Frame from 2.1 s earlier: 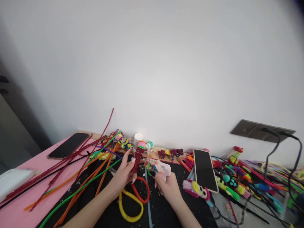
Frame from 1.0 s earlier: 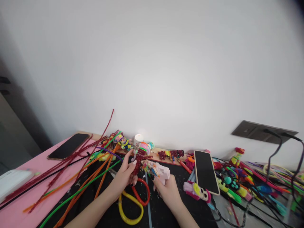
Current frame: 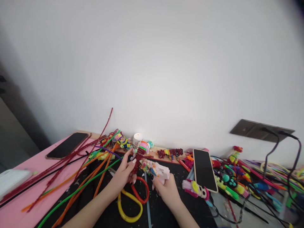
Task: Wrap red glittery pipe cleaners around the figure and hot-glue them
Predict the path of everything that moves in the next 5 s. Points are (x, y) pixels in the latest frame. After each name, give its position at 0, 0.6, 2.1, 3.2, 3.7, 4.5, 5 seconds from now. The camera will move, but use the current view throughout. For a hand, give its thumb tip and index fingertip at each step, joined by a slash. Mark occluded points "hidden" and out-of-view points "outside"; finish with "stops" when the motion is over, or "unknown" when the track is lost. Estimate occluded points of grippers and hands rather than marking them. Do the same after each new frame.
figure wrapped in red glittery pipe cleaner: (139, 158) (138, 157) (138, 156) (143, 158) (144, 159) (145, 166) (145, 170)
left hand: (136, 159)/(131, 148) (135, 158)/(131, 148) (135, 158)/(131, 147) (138, 163)/(133, 148) (140, 163)/(135, 148) (140, 168)/(145, 155) (141, 172)/(147, 158)
right hand: (153, 176)/(152, 182) (152, 176)/(152, 183) (153, 176)/(153, 182) (156, 185)/(157, 181) (161, 172)/(160, 183) (157, 172)/(155, 178) (154, 174)/(151, 181)

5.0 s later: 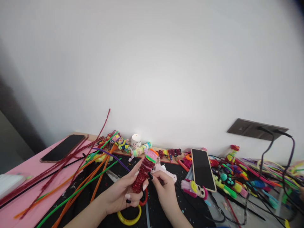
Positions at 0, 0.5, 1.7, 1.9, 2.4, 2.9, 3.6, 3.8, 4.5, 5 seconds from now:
left hand: (139, 173)/(145, 159) (142, 177)/(148, 162) (140, 171)/(142, 158) (139, 171)/(141, 159) (137, 166)/(143, 160) (139, 172)/(143, 159) (141, 172)/(144, 160) (140, 171)/(145, 160) (144, 180)/(143, 159) (147, 180)/(138, 156)

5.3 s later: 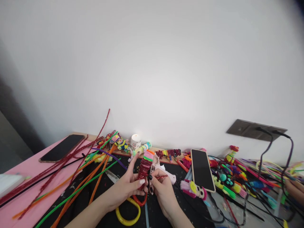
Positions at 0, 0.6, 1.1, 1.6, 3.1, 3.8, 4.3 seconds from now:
figure wrapped in red glittery pipe cleaner: (144, 169) (145, 169) (144, 165) (141, 160) (137, 160) stops
pale pink hot glue gun: (161, 168) (161, 168) (161, 168) (161, 168) (155, 171) stops
left hand: (146, 178)/(136, 156) (141, 171)/(137, 157) (139, 170)/(135, 152) (137, 167)/(134, 151) (136, 162)/(130, 150) stops
right hand: (149, 175)/(151, 180) (148, 176)/(151, 181) (150, 178)/(151, 187) (155, 183)/(153, 170) (152, 179)/(149, 179) stops

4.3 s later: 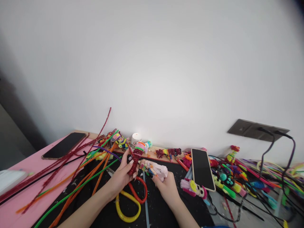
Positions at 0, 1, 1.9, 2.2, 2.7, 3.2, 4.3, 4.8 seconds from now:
figure wrapped in red glittery pipe cleaner: (136, 158) (135, 157) (145, 164) (144, 166) (145, 168) (145, 169) (144, 168) (148, 167)
left hand: (135, 159)/(129, 149) (134, 159)/(128, 146) (140, 168)/(138, 151) (140, 166)/(138, 153) (140, 168)/(140, 155) (140, 168)/(142, 156) (146, 175)/(137, 153) (145, 172)/(136, 153)
right hand: (153, 176)/(150, 175) (162, 172)/(160, 161) (155, 175)/(155, 186) (154, 174)/(153, 184) (152, 176)/(151, 185) stops

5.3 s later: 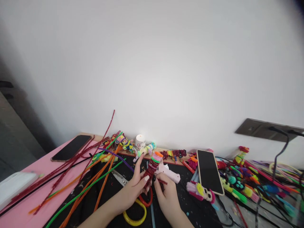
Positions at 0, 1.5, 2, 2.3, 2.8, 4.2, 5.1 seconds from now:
figure wrapped in red glittery pipe cleaner: (152, 169) (153, 168) (151, 167) (146, 162) (139, 158) (141, 160) (139, 159)
pale pink hot glue gun: (165, 171) (165, 171) (165, 171) (165, 171) (161, 167) (157, 175) (158, 173)
left hand: (147, 173)/(141, 156) (146, 174)/(146, 157) (144, 173)/(146, 157) (140, 167)/(138, 152) (138, 160)/(133, 150) stops
right hand: (156, 178)/(155, 187) (156, 188)/(149, 187) (157, 188)/(152, 193) (157, 187)/(152, 177) (169, 177)/(166, 164) (157, 182)/(157, 185) (158, 181)/(157, 182)

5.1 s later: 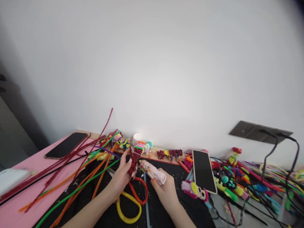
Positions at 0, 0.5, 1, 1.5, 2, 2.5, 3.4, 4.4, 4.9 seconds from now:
figure wrapped in red glittery pipe cleaner: (135, 157) (139, 158) (138, 158) (136, 157) (135, 155) (145, 163) (144, 163) (145, 169) (145, 170)
pale pink hot glue gun: (154, 172) (154, 173) (154, 173) (154, 172) (156, 166) (160, 170) stops
left hand: (134, 158)/(130, 149) (135, 160)/(132, 149) (134, 159)/(130, 149) (133, 159)/(130, 148) (131, 157)/(127, 146) (138, 168)/(138, 154) (139, 164)/(137, 152) (140, 167)/(143, 158) (140, 169)/(145, 160)
right hand: (154, 179)/(153, 180) (153, 182)/(154, 183) (154, 181)/(155, 183) (153, 180)/(154, 182) (161, 174)/(158, 164) (153, 190)/(155, 180) (155, 176)/(153, 185) (153, 175)/(152, 186) (153, 177)/(151, 187)

